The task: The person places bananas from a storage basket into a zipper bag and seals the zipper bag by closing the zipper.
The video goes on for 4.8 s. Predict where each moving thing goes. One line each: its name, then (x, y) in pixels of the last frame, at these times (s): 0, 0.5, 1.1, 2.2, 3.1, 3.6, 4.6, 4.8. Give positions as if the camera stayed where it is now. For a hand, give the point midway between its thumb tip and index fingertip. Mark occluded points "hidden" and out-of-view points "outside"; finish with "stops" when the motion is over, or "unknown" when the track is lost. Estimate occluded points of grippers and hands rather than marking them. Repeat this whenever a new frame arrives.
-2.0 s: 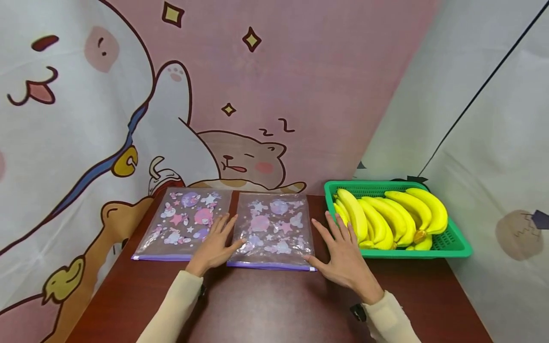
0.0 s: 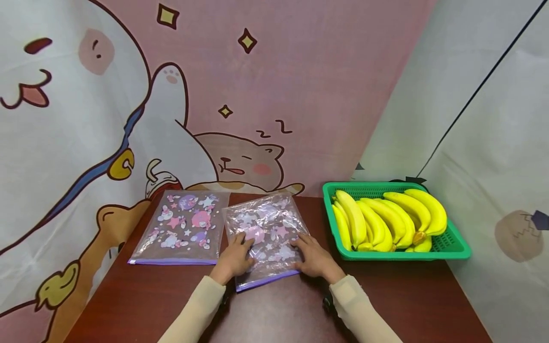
clear patterned zipper bag with purple zip: (268, 238) (264, 243) (267, 245) (264, 251) (263, 253) (260, 253) stops
left hand: (260, 250) (262, 259) (260, 239) (258, 257) (265, 251) (266, 254) (301, 271) (307, 273)
right hand: (297, 255) (299, 251) (290, 254) (291, 254) (285, 259) (287, 255) (310, 241) (309, 245)

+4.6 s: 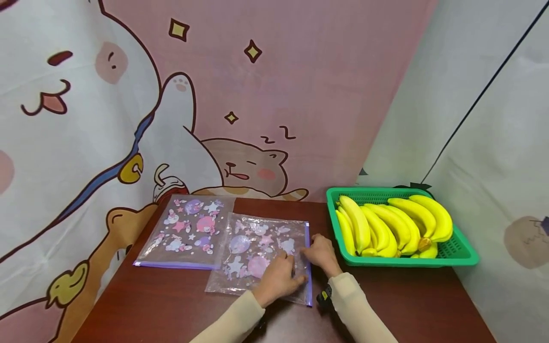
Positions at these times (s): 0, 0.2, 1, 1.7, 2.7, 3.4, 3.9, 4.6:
clear patterned zipper bag with purple zip: (261, 256) (260, 256) (258, 255) (256, 251) (273, 258) (275, 230) (273, 240) (270, 243)
left hand: (305, 275) (310, 277) (303, 277) (299, 261) (282, 234) (239, 214) (256, 223) (233, 220)
right hand: (314, 246) (313, 249) (306, 254) (296, 245) (300, 232) (327, 223) (310, 226) (318, 227)

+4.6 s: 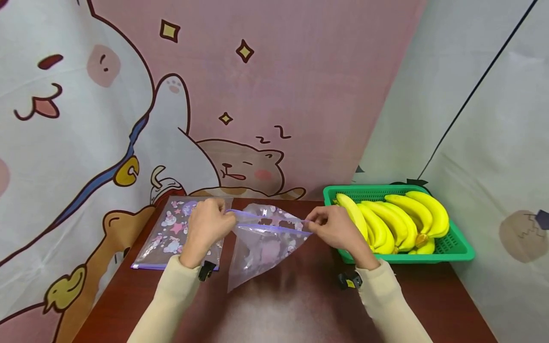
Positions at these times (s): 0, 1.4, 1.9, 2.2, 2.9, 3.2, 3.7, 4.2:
left hand: (227, 221) (257, 214) stops
right hand: (313, 226) (322, 212) (349, 202) (367, 200) (409, 194) (427, 194) (441, 204) (440, 210)

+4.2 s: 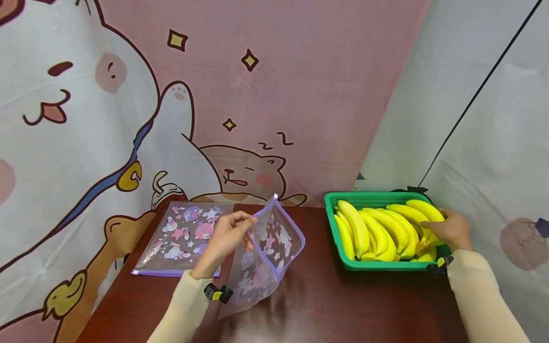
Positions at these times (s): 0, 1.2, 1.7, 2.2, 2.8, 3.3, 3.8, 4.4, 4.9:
clear patterned zipper bag with purple zip: (265, 256) (264, 257) (264, 258) (263, 258) (264, 258) (265, 260) (267, 263) (266, 268) (262, 271)
small bunch of yellow bananas: (423, 217) hidden (412, 213) (395, 212) (376, 213) (356, 211) (338, 215) (313, 229) (296, 237)
left hand: (262, 222) (261, 223) (261, 224) (264, 224) (266, 225) (269, 226) (274, 228) (278, 230) (277, 234)

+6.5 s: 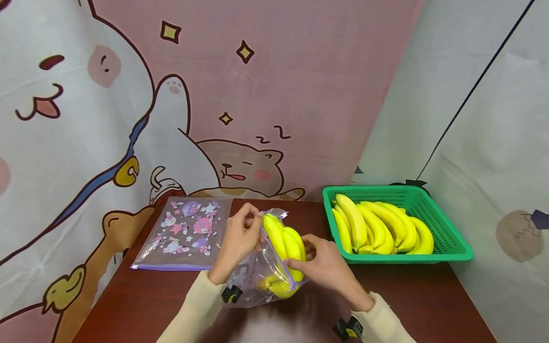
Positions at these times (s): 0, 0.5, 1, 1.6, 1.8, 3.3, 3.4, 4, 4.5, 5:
clear patterned zipper bag with purple zip: (260, 263) (266, 265) (270, 262) (268, 249) stops
small bunch of yellow bananas: (284, 255) (281, 258) (258, 270) (264, 267) (271, 266) (265, 262) stops
left hand: (269, 217) (286, 229) (274, 219) (254, 211) (246, 211) (247, 212) stops
right hand: (296, 254) (294, 245) (301, 243) (316, 234) (319, 225) (335, 199) (339, 198) (354, 203) (359, 212) (357, 217)

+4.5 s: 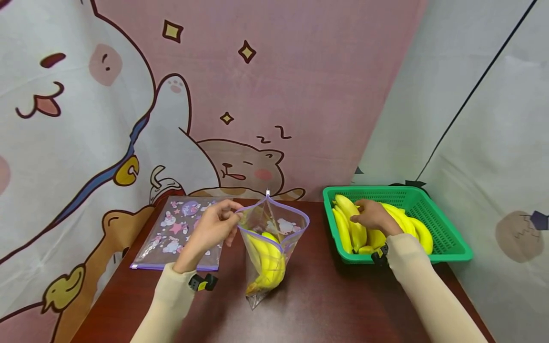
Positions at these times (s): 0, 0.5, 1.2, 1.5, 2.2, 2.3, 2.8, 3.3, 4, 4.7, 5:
single yellow banana: (353, 216) (350, 220) (352, 212) (355, 207) (360, 190) (358, 189) (346, 176) (320, 190) (292, 220) (285, 232) (281, 236)
left hand: (250, 214) (249, 215) (250, 215) (248, 214) (245, 214) (246, 213) (250, 213) (253, 214) (256, 213) (262, 215) (264, 217)
right hand: (360, 212) (357, 218) (359, 210) (362, 203) (368, 185) (366, 184) (347, 177) (318, 188) (291, 214) (286, 225) (283, 228)

